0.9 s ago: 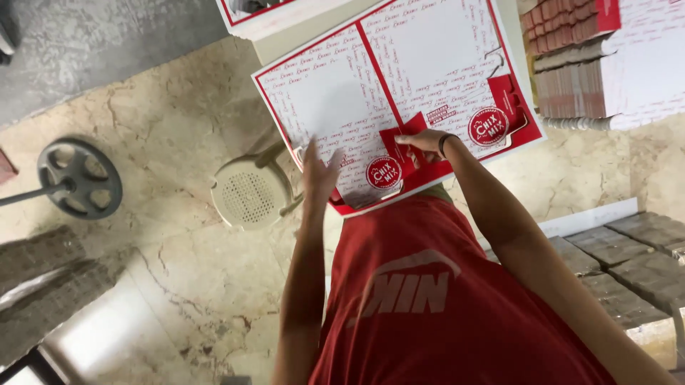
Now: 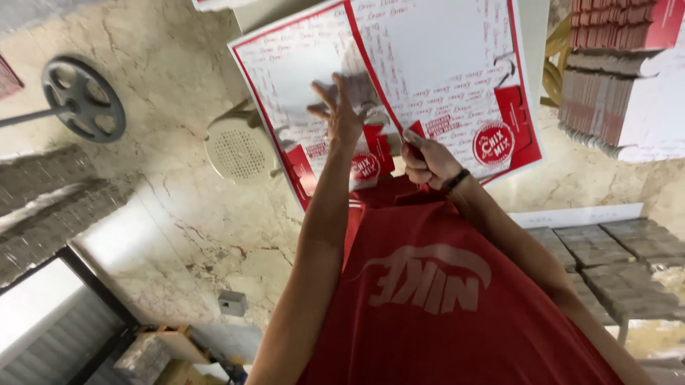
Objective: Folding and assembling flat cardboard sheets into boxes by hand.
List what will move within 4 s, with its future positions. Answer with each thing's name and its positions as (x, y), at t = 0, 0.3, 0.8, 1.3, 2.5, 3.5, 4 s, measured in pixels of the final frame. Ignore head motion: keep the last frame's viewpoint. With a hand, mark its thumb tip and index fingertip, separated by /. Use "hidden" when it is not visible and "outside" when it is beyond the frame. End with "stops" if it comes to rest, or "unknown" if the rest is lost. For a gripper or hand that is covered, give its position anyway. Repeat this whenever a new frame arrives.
red and white printed cardboard sheet: (383, 98) (377, 105) (378, 101) (378, 98) (390, 94) (374, 96) (373, 110)
left hand: (368, 116)/(335, 79) (347, 119)/(343, 97) (382, 118)/(375, 103) (391, 121)/(379, 107) (397, 113)/(395, 113) (382, 119)/(383, 108) (346, 148)/(337, 130)
right hand: (405, 133)/(399, 154) (387, 134)/(379, 156) (386, 104)/(397, 110) (386, 110)/(401, 117) (394, 116)/(404, 119) (387, 116)/(399, 119) (428, 124)/(436, 129)

